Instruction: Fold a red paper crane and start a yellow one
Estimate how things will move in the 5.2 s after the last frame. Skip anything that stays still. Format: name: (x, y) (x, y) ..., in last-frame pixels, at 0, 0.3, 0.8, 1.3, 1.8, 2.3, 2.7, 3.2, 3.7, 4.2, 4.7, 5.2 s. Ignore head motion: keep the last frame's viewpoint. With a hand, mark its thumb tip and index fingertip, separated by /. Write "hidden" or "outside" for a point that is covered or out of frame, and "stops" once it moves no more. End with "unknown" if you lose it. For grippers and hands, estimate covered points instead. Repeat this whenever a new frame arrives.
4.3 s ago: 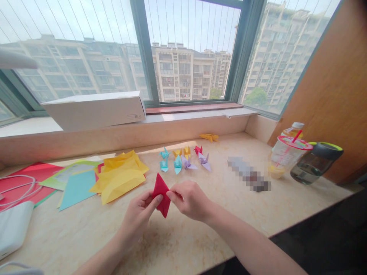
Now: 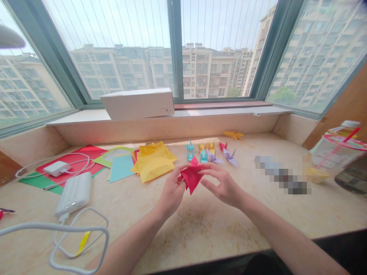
red origami paper being folded: (192, 176) (191, 176) (190, 177) (193, 175) (198, 175) (200, 176) (197, 179) (198, 178) (200, 185) (201, 186) stops
left hand: (189, 179)/(192, 167) (191, 176)/(193, 169) (192, 173)/(192, 168) (195, 180)/(194, 166) (195, 181)/(199, 165) (197, 183)/(200, 166) (188, 169)/(191, 163) (199, 179)/(201, 167) (201, 182)/(203, 177) (199, 180)/(202, 182) (200, 183)/(200, 185) (201, 183)/(200, 184)
right hand: (202, 181)/(197, 174) (199, 188)/(192, 178) (195, 193)/(195, 186) (201, 181)/(200, 183) (207, 173)/(205, 168) (212, 167)/(211, 166) (207, 172)/(207, 172) (210, 169)/(207, 171) (206, 174)/(204, 171) (207, 171)/(206, 166) (208, 169)/(206, 164) (205, 171)/(202, 173)

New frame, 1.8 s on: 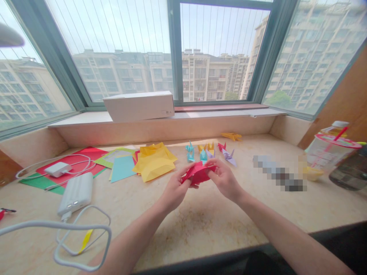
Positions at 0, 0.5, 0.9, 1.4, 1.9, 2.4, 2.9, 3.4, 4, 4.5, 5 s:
red origami paper being folded: (198, 173) (200, 173) (198, 176) (199, 176) (200, 183) (202, 183) (203, 186) (203, 185) (204, 188) (203, 191) (201, 194)
left hand: (196, 178)/(199, 164) (197, 180)/(200, 164) (189, 167)/(192, 162) (200, 176)/(202, 165) (202, 180)/(203, 175) (199, 177)/(202, 179) (201, 180)/(201, 182) (201, 181)/(200, 182) (199, 176)/(199, 170) (201, 178)/(205, 187) (201, 181)/(202, 189)
right hand: (207, 171)/(205, 167) (212, 165)/(211, 164) (207, 170)/(206, 170) (210, 167)/(207, 169) (206, 172)/(204, 169) (207, 169)/(206, 164) (208, 167)/(206, 163) (205, 169)/(202, 171) (204, 171)/(199, 172) (201, 175)/(203, 176) (200, 176)/(198, 178)

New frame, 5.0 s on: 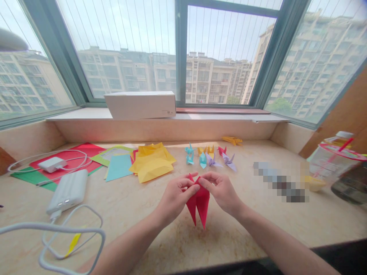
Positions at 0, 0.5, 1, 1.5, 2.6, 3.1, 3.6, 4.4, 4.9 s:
red origami paper being folded: (199, 199) (198, 200) (200, 203) (194, 190) (191, 182) (195, 182) (194, 182) (200, 183) (200, 183)
left hand: (199, 186)/(199, 194) (200, 184)/(199, 195) (202, 187)/(200, 199) (193, 178)/(195, 184) (183, 171)/(186, 170) (191, 176)/(188, 177) (189, 175)/(186, 174) (194, 181)/(196, 180) (196, 183)/(198, 187)
right hand: (198, 180)/(196, 182) (199, 183)/(196, 184) (198, 185)/(197, 190) (192, 188)/(192, 175) (196, 184)/(192, 169) (202, 180)/(196, 174) (205, 182)/(195, 176) (208, 184)/(201, 185) (208, 185)/(201, 189)

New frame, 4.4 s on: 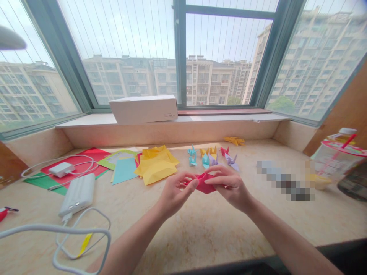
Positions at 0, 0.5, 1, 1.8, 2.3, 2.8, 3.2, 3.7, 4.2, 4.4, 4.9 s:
red origami paper being folded: (205, 183) (204, 183) (204, 180) (206, 176) (208, 175) (208, 178) (209, 178) (210, 175) (209, 180) (208, 183) (207, 178)
left hand: (198, 181)/(200, 180) (200, 183)/(202, 187) (199, 180)/(201, 178) (199, 177)/(198, 178) (197, 174)/(199, 181) (201, 180)/(203, 185) (201, 180)/(204, 186) (199, 177)/(201, 183) (195, 173)/(203, 181) (201, 179)/(203, 201) (198, 181)/(202, 186)
right hand: (212, 184)/(205, 184) (213, 185)/(206, 188) (215, 176)/(208, 175) (212, 173)/(210, 166) (214, 170)/(213, 166) (213, 173)/(210, 168) (213, 172)/(212, 168) (215, 169)/(214, 166) (214, 174)/(213, 169) (212, 179)/(210, 173) (210, 178)/(208, 170)

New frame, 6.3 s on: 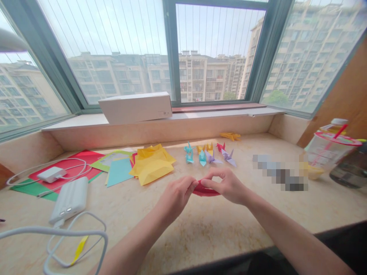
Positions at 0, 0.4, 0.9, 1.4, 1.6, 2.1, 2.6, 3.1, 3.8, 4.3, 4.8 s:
red origami paper being folded: (204, 189) (199, 179) (198, 183) (202, 184) (197, 176) (196, 180) (188, 175) (192, 170) (191, 175) (193, 180) (192, 182)
left hand: (196, 183)/(196, 193) (190, 176)/(192, 185) (199, 178)/(198, 184) (201, 182)/(204, 185) (196, 177)/(198, 182) (202, 184)/(204, 195) (198, 178)/(197, 192) (198, 179)/(193, 170) (193, 174)/(193, 174) (202, 183)/(203, 181) (199, 179)/(201, 180)
right hand: (202, 182)/(203, 187) (206, 177)/(199, 170) (202, 178)/(200, 168) (204, 173)/(200, 173) (202, 176)/(198, 167) (202, 177)/(194, 173) (200, 183)/(194, 177) (201, 182)/(196, 173) (203, 174)/(202, 170) (201, 177)/(200, 173) (203, 178)/(196, 174)

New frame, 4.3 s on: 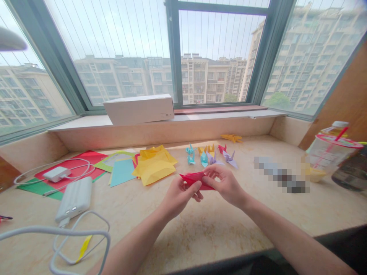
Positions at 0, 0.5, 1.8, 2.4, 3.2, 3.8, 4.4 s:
left hand: (204, 183)/(205, 181) (201, 180)/(203, 180) (196, 174)/(203, 178) (194, 173)/(202, 180) (199, 177)/(204, 181) (201, 181)/(205, 184) (201, 182)/(205, 189)
right hand: (203, 178)/(203, 174) (205, 179)/(199, 174) (207, 181)/(199, 180) (207, 184)/(197, 181) (202, 181)/(199, 179) (202, 181)/(201, 179) (201, 181)/(199, 169)

